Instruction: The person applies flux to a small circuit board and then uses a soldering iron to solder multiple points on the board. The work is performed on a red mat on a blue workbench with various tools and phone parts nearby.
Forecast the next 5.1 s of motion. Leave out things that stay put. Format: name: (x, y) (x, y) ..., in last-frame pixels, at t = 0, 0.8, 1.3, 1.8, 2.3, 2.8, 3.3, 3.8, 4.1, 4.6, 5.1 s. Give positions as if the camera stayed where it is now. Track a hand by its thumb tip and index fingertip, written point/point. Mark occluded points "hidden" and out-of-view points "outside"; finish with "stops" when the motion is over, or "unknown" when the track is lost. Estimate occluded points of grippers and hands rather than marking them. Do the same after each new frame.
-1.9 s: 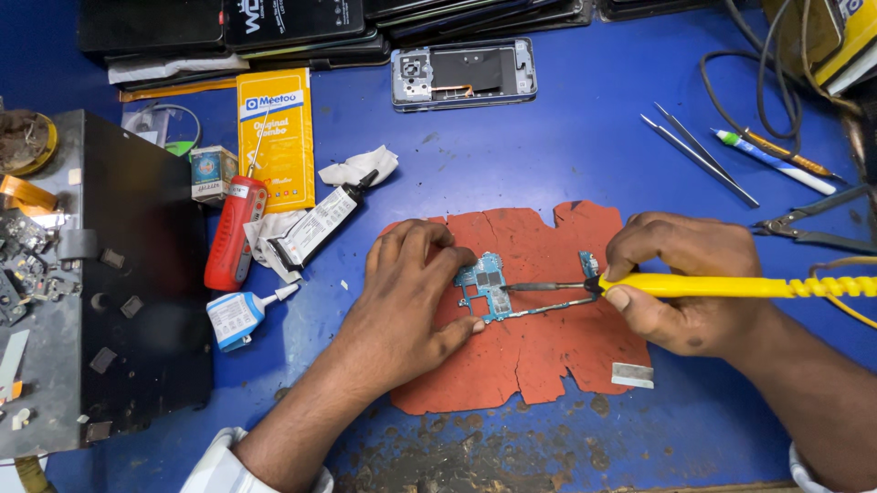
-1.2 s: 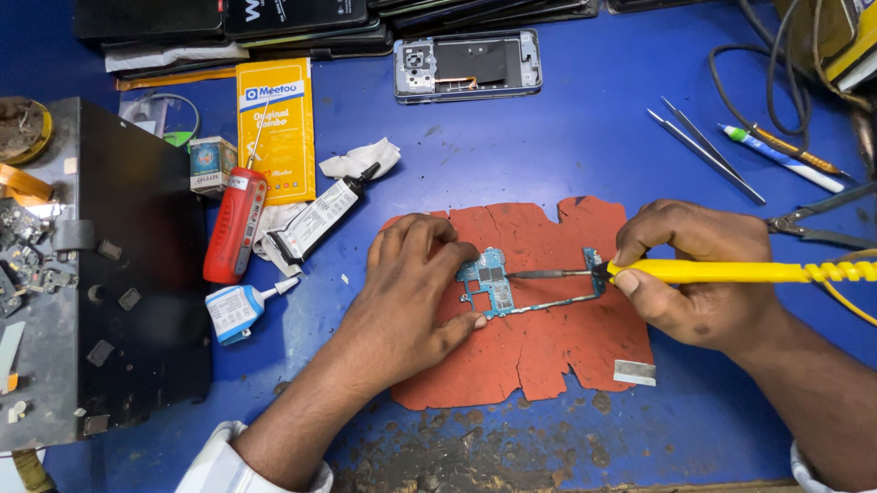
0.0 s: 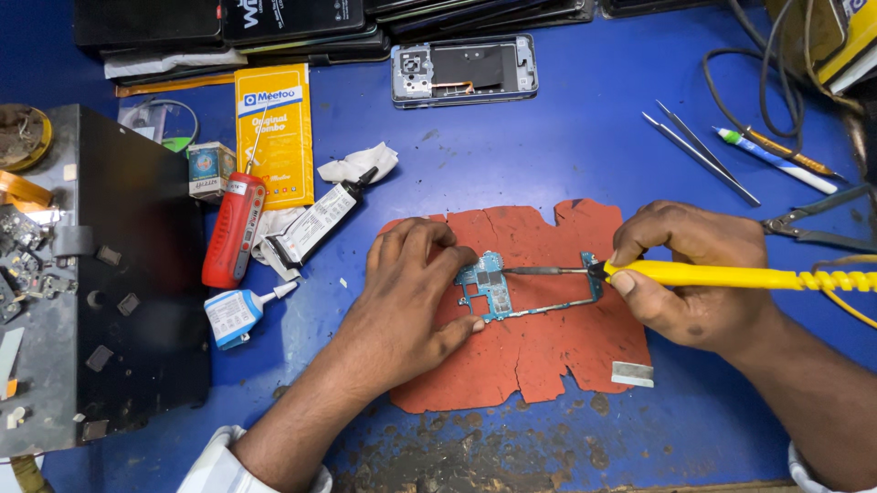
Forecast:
yellow soldering iron: (674, 274) (674, 249) (675, 247) (671, 248) (657, 270) (655, 280) (656, 282) (654, 284) (652, 287) stops
right hand: (616, 267)/(629, 257) (619, 254)/(628, 248) (621, 250)/(626, 243) (614, 254)/(621, 245) (601, 275)/(607, 256) (597, 282)/(607, 265) (596, 286)/(606, 266) stops

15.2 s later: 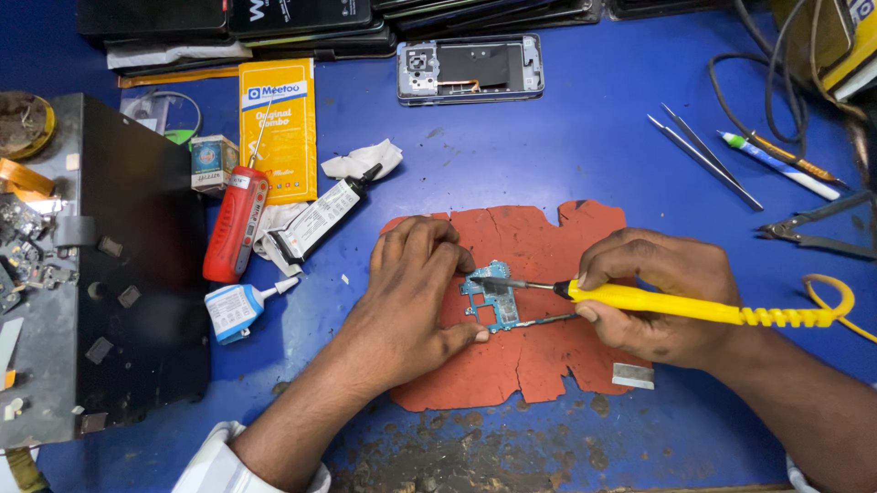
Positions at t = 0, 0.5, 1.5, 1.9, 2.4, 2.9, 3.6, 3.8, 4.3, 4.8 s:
yellow soldering iron: (637, 300) (637, 300) (646, 299) (651, 299) (661, 306) (664, 306) (666, 303) (668, 304) (664, 305) (672, 304)
right hand: (583, 303)/(591, 279) (581, 302)/(591, 278) (591, 302)/(599, 280) (595, 299)/(606, 277) (604, 303)/(616, 289) (607, 302)/(618, 288) (608, 301)/(621, 286) (607, 303)/(617, 289) (603, 303)/(618, 289) (617, 301)/(627, 289)

